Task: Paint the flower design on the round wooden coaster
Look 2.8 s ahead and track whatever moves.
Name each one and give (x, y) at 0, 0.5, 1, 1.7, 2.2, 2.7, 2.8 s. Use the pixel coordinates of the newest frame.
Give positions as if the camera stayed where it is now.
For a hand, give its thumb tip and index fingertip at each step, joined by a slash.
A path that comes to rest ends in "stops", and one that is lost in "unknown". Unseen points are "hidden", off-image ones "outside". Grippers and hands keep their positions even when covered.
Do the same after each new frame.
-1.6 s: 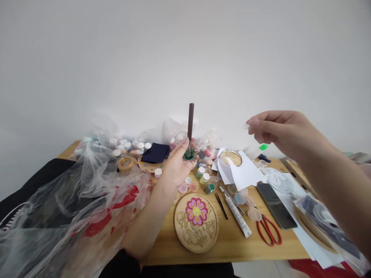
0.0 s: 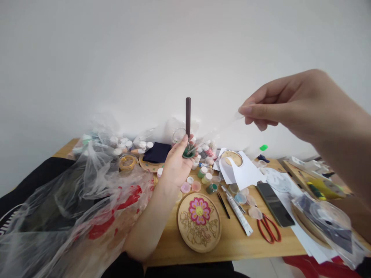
clear plastic dropper: (221, 129) (221, 129) (221, 129) (272, 132) hidden hidden hidden
right hand: (236, 111)/(244, 113) (236, 110)/(243, 115) (239, 110)/(240, 113) (281, 127)/(284, 131) (257, 208)/(256, 210) (235, 218)/(236, 220) (234, 216)/(235, 218)

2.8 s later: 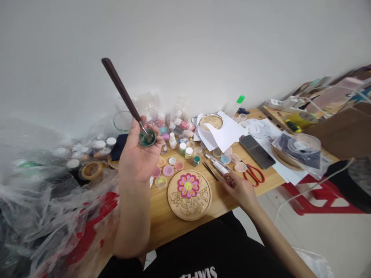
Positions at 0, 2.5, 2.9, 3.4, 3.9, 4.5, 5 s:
small clear cup of green paint: (147, 137) (176, 151) (172, 151) (169, 149) stops
palette knife with dark wooden handle: (126, 96) (227, 157) (223, 159) (215, 156) (215, 150) (209, 156) (216, 157)
left hand: (136, 121)/(139, 119) (178, 135)/(181, 138) (174, 144)/(173, 141) (169, 143)/(172, 137) (165, 144)/(166, 139) (159, 143)/(162, 136) (163, 141)/(164, 135)
right hand: (221, 180)/(223, 180) (227, 157)/(214, 160) (222, 153)/(214, 162) (211, 156)/(209, 155) (211, 149)/(206, 153) (205, 154)/(203, 158) (210, 154)/(206, 159)

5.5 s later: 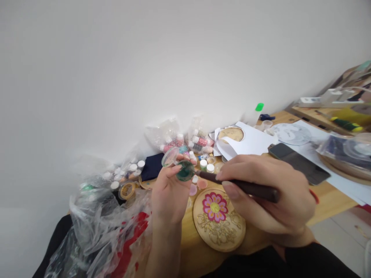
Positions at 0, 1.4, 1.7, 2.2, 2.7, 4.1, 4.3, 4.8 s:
palette knife with dark wooden handle: (229, 182) (228, 183) (230, 182) (232, 185) (228, 190) (232, 185) stops

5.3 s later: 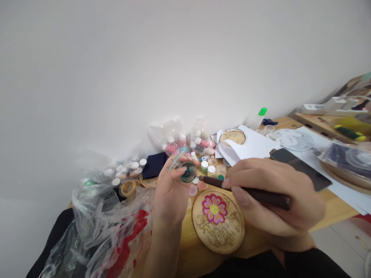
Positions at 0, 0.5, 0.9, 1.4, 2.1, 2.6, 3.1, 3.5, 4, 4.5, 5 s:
small clear cup of green paint: (188, 171) (188, 172) (187, 171) (184, 172) (206, 201) (214, 203) (218, 198) (217, 195) (191, 187) (191, 193) (190, 195)
palette knife with dark wooden handle: (238, 190) (238, 183) (227, 166) (223, 162) (239, 206) (247, 207) (253, 203) (260, 201) (259, 202) (252, 200) (249, 201)
left hand: (186, 167)/(186, 161) (186, 167)/(187, 162) (186, 167)/(186, 161) (182, 168)/(182, 161) (204, 196)/(202, 192) (213, 198)/(212, 193) (218, 195)/(218, 191) (215, 192)/(215, 188) (189, 183)/(187, 179) (189, 190)/(188, 186) (189, 191)/(187, 188)
right hand: (230, 183)/(227, 194) (236, 178)/(231, 185) (232, 163)/(225, 168) (226, 154)/(220, 159) (239, 202)/(235, 204) (249, 204)/(243, 204) (259, 202)/(253, 200) (270, 201)/(265, 199) (265, 203)/(260, 200) (257, 201)/(253, 199) (253, 199)/(249, 199)

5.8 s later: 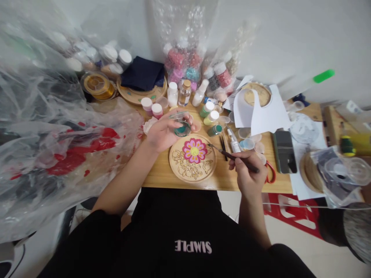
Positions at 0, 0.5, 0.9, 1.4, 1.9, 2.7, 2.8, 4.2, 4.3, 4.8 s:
palette knife with dark wooden handle: (233, 157) (231, 156) (232, 157) (232, 156) (230, 150) (228, 144) (228, 144) (230, 146) stops
right hand: (235, 158)/(232, 157) (233, 158)/(230, 157) (237, 159)/(234, 156) (235, 157)/(230, 155) (234, 151)/(229, 150) (230, 143)/(225, 146) (230, 143)/(225, 146) (233, 145)/(226, 146) stops

